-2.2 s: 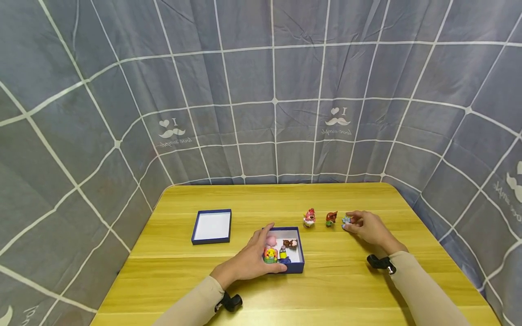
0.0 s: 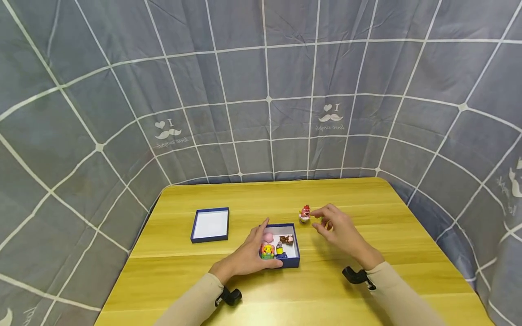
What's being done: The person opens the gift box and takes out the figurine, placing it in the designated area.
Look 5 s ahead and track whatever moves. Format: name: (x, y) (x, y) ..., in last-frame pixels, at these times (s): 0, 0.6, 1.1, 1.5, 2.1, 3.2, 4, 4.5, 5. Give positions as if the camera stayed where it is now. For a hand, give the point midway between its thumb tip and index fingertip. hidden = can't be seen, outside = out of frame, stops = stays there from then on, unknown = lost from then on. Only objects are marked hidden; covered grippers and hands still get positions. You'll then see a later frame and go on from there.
right hand: (310, 221) (287, 228) (271, 233) (265, 243) (262, 245) stops

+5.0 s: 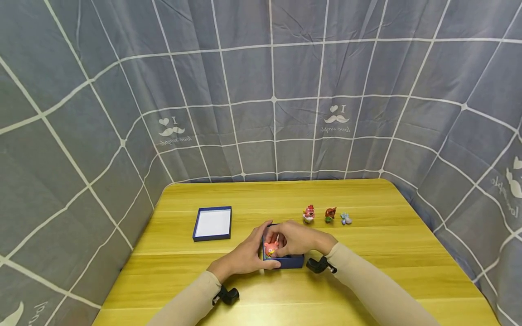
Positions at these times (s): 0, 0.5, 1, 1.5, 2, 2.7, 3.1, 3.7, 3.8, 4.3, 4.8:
pink and green pig figurine: (272, 249) (272, 249) (273, 247) (275, 242) (277, 239) (281, 237) (284, 235) (291, 234) (292, 234) (298, 234) (303, 233)
right hand: (269, 252) (270, 251) (269, 249) (270, 242) (272, 238) (276, 236) (279, 235) (287, 235) (288, 234) (294, 234) (299, 233)

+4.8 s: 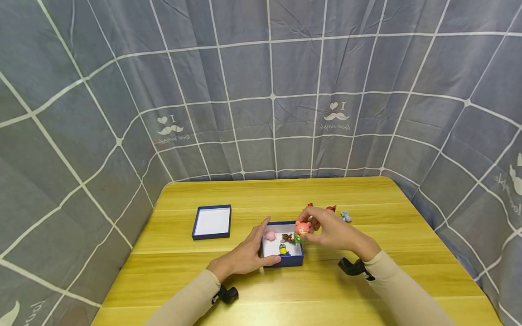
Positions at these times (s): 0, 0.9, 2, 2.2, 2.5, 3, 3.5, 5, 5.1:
pink and green pig figurine: (302, 232) (309, 231) (313, 232) (312, 233) (312, 233) (312, 233) (312, 233) (308, 237) (308, 237)
right hand: (298, 232) (305, 231) (309, 232) (309, 232) (309, 233) (308, 233) (309, 233) (302, 229) (299, 230)

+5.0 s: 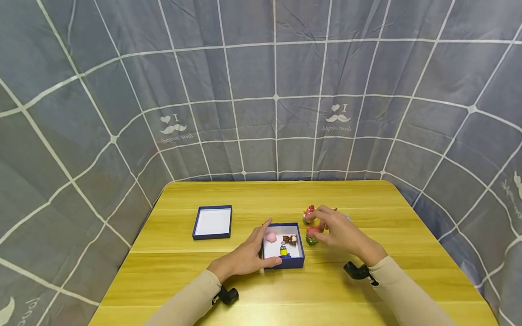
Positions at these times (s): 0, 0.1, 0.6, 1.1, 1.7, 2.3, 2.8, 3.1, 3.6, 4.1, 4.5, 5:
yellow and blue figurine: (284, 252) (284, 252) (284, 252) (284, 252) (278, 249) (278, 248) (278, 247) (278, 247) (279, 245) (278, 242) (278, 239) (279, 237)
right hand: (305, 228) (302, 229) (286, 237) (276, 250) (274, 255) (275, 253) (276, 253) (276, 252) (276, 251) (274, 245) (274, 242) (275, 240)

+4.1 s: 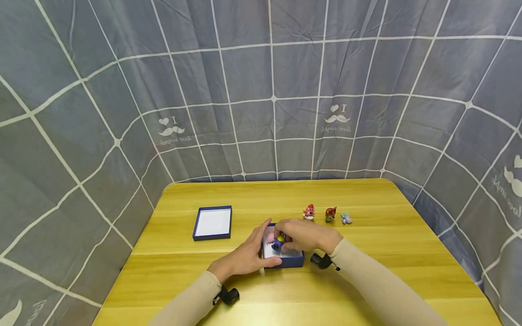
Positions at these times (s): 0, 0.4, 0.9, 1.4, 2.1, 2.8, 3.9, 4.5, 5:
yellow and blue figurine: (279, 242) (279, 239) (280, 237) (280, 236) (282, 234) (289, 230) (307, 222) (318, 219) (327, 219)
right hand: (276, 245) (275, 242) (276, 240) (278, 240) (280, 237) (287, 232) (305, 222) (316, 219) (324, 218)

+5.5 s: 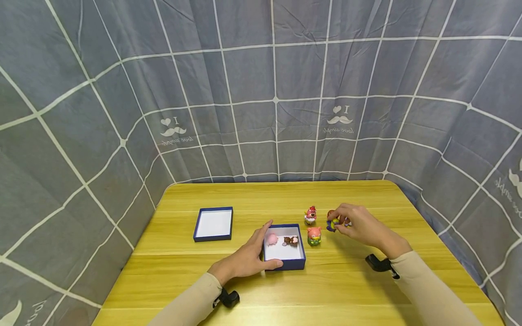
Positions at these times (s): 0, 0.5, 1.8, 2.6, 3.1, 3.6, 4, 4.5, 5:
yellow and blue figurine: (333, 225) (334, 231) (335, 236) (335, 237) (334, 237) hidden hidden hidden hidden
right hand: (330, 225) (330, 231) (331, 237) (331, 236) (329, 230) (314, 229) (296, 234) (280, 240) (274, 240)

